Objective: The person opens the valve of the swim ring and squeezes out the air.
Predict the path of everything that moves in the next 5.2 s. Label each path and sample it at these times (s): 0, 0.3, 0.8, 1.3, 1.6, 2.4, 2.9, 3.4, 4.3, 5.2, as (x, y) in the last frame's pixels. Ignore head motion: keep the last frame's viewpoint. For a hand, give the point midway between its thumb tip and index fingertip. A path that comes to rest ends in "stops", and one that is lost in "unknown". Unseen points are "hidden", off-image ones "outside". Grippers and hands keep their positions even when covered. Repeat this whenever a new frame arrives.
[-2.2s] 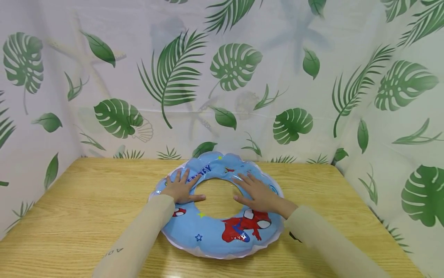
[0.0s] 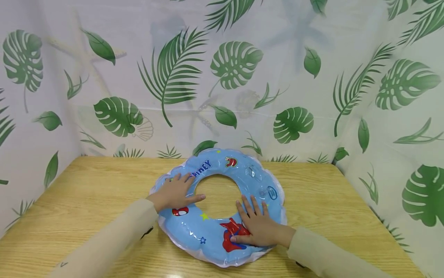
left hand: (209, 183) (212, 197) (210, 203) unknown

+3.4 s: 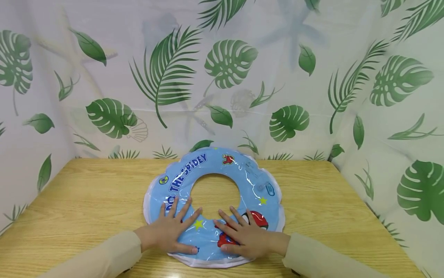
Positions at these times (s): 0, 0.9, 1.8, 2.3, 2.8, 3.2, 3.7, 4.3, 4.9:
right hand: (224, 226) (229, 162) unknown

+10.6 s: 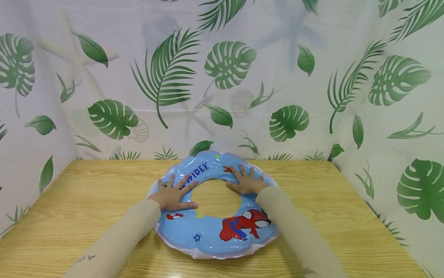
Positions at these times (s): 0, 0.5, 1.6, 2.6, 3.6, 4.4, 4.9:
right hand: (236, 171) (233, 173) (210, 227) unknown

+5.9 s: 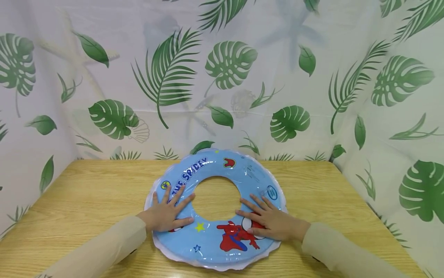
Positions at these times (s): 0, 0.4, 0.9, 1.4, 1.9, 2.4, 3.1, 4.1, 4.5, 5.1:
right hand: (248, 213) (248, 213) (246, 212) (241, 193) (237, 166) (236, 166) unknown

